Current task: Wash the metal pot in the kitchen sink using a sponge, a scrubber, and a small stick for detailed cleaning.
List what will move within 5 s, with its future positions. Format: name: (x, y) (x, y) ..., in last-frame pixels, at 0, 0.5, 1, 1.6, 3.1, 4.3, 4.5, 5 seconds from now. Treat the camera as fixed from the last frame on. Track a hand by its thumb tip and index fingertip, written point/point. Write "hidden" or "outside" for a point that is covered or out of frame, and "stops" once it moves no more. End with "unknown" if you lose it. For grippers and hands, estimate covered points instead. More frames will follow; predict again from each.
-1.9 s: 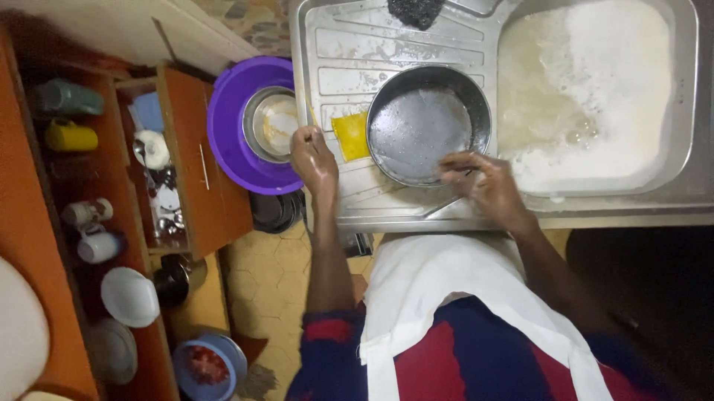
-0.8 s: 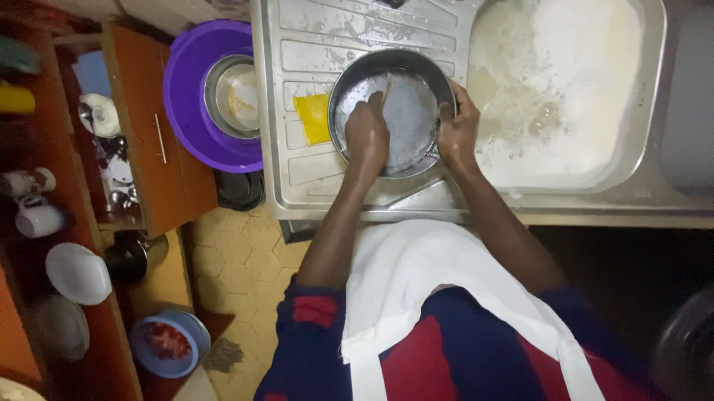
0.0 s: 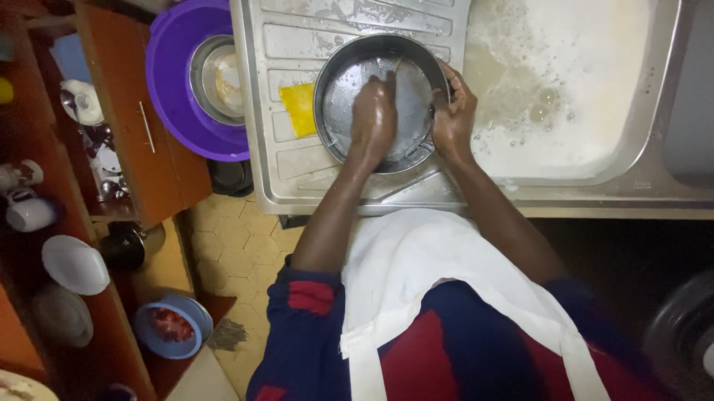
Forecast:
round dark metal pot: (382, 104) (385, 103) (390, 96) (397, 102) (408, 102) (406, 97) (405, 98) (412, 103)
thin yellow wooden stick: (394, 74) (420, 98) hidden hidden hidden hidden hidden hidden
left hand: (390, 84)/(394, 88) (411, 108)/(409, 124) (387, 86)/(397, 68) (400, 83)/(410, 61) (399, 80)/(409, 62) (427, 84)/(433, 93) (423, 72)/(437, 77) (426, 87)/(421, 97)
right hand: (434, 88)/(439, 59) (435, 75)/(438, 54) (435, 62)/(436, 39) (450, 79)/(453, 58) (463, 77)/(461, 53) (462, 70)/(458, 48) (461, 70)/(458, 46) (447, 54)/(442, 35)

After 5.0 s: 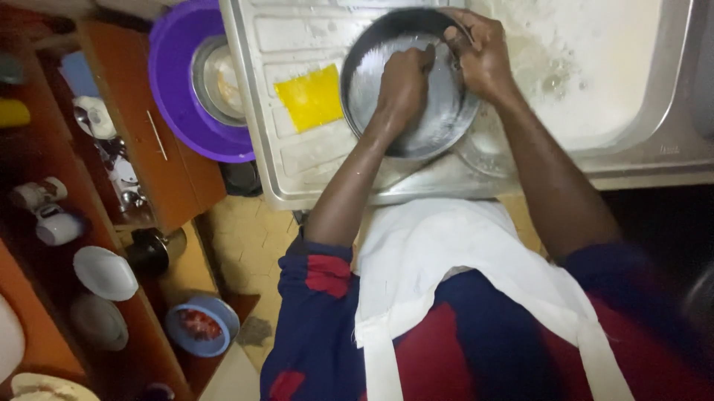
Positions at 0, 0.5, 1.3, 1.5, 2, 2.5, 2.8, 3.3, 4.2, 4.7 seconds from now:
thin yellow wooden stick: hidden hidden hidden hidden hidden hidden hidden hidden (403, 95) (393, 41)
left hand: (424, 65)/(419, 76) (403, 50)/(417, 34) (425, 40)/(425, 62) (409, 39)/(416, 45) (432, 50)/(426, 75) (411, 36)/(417, 56) (426, 31)/(434, 73) (440, 89)/(448, 99) (410, 136)/(408, 133) (402, 50)/(414, 42)
right hand: (442, 26)/(435, 7) (474, 53)/(466, 29) (468, 41)/(466, 24) (460, 43)/(464, 25) (461, 37)/(457, 21) (444, 21)/(441, 9) (477, 52)/(476, 28) (465, 44)/(467, 26) (453, 43)/(453, 30) (472, 57)/(466, 42)

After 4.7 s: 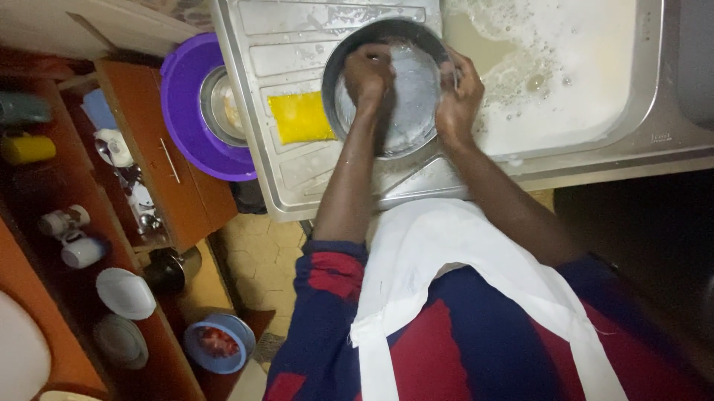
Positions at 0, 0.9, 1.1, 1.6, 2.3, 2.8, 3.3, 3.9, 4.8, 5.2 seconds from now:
round dark metal pot: (388, 89) (402, 97) (404, 101) (401, 101) (399, 101) (401, 101) (382, 87) (381, 102) (384, 98) (385, 92)
thin yellow wooden stick: (377, 58) (398, 102) (406, 74) (431, 79) (433, 73) (295, 71) (295, 79) (321, 69) (321, 62) (291, 47)
left hand: (387, 65)/(397, 57) (436, 86)/(437, 87) (417, 68)/(422, 73) (427, 79)/(432, 83) (437, 71)/(440, 74) (298, 81)/(298, 73) (301, 101)/(304, 84) (345, 49)/(381, 36) (357, 40)/(392, 37) (326, 23)/(350, 15)
right hand: (445, 66)/(442, 53) (436, 49)/(428, 31) (458, 86)/(462, 65) (449, 77)/(446, 50) (440, 67)/(446, 50) (397, 132)/(399, 110) (411, 104)/(413, 116) (423, 77)/(417, 98) (452, 37)/(438, 38) (424, 133)/(420, 102)

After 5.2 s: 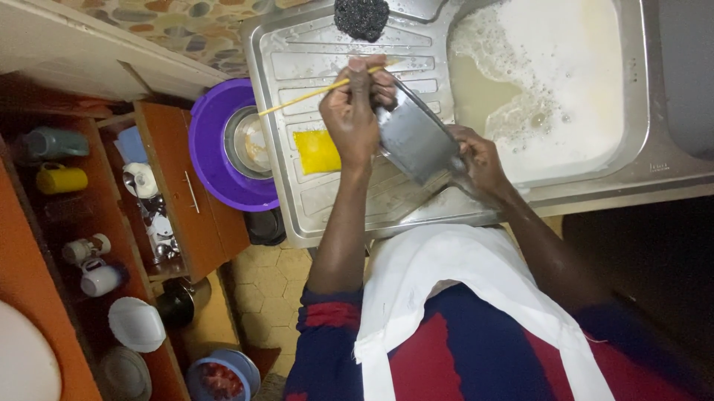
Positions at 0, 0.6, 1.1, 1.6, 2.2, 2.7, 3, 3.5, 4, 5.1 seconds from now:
round dark metal pot: (407, 125) (394, 116) (390, 105) (404, 117) (391, 128) (386, 125) (386, 125) (383, 122) (384, 125) (388, 127)
thin yellow wooden stick: (329, 88) (371, 106) (391, 108) (371, 99) (351, 190) (356, 203) (355, 197) (347, 186) (361, 191) (337, 155)
left hand: (361, 68)/(379, 62) (402, 75)/(406, 61) (407, 69)/(413, 49) (390, 64)/(392, 40) (369, 152)/(368, 138) (372, 167)/(368, 155) (369, 160)/(370, 157) (362, 143)/(367, 153) (370, 146)/(374, 176) (374, 115)/(389, 134)
right hand: (441, 161)/(436, 134) (443, 135)/(439, 151) (447, 137)/(444, 132) (453, 134)/(453, 158) (440, 108)/(441, 147) (435, 106)/(438, 147) (436, 106)/(436, 147) (431, 105)/(436, 147) (434, 110)/(446, 147) (435, 110)/(444, 143)

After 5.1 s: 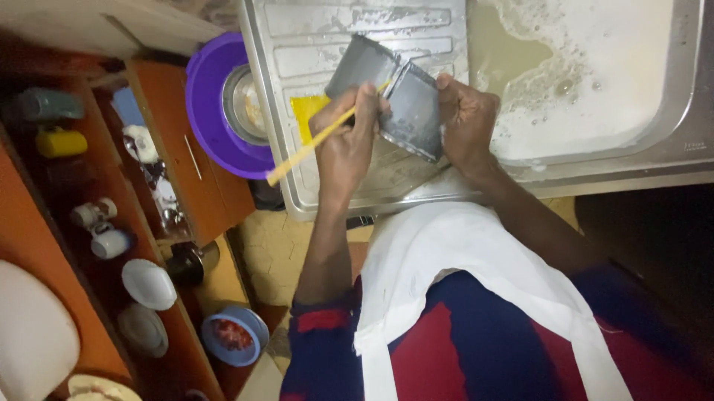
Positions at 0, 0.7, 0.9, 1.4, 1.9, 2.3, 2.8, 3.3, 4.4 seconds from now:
thin yellow wooden stick: (329, 131) (342, 140) (327, 119) (327, 104) (323, 96) (318, 92) (312, 89) (339, 110) (316, 99)
left hand: (370, 86)/(389, 108) (397, 114)/(398, 111) (377, 88)/(375, 91) (362, 75)/(382, 86) (357, 65)/(374, 70) (357, 64)/(375, 73) (355, 64)/(374, 75) (381, 75)/(388, 65) (357, 61)/(360, 50)
right hand: (444, 78)/(452, 116) (415, 105)/(415, 100) (420, 96)/(429, 72) (433, 77)/(438, 110) (438, 78)/(442, 108) (439, 76)/(444, 109) (439, 77)/(444, 107) (431, 75)/(431, 103) (443, 85)/(439, 115)

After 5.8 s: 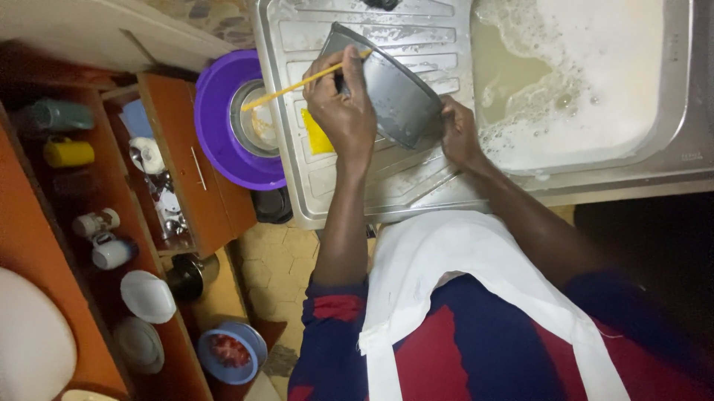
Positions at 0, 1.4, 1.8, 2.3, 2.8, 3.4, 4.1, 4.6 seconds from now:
thin yellow wooden stick: (307, 81) (320, 88) (324, 86) (303, 75) (325, 92) (313, 78) (325, 78) (319, 76)
left hand: (351, 53)/(359, 53) (374, 64)/(381, 59) (376, 65)/(383, 67) (354, 55)/(361, 52) (376, 67)/(381, 61) (370, 58)/(376, 57) (377, 56)/(380, 49) (376, 53)/(379, 52)
right hand: (449, 112)/(434, 113) (428, 83)/(424, 112) (412, 74)/(409, 101) (453, 97)/(436, 111) (434, 97)/(428, 116) (435, 93)/(427, 110) (440, 95)/(440, 115) (425, 86)/(418, 88)

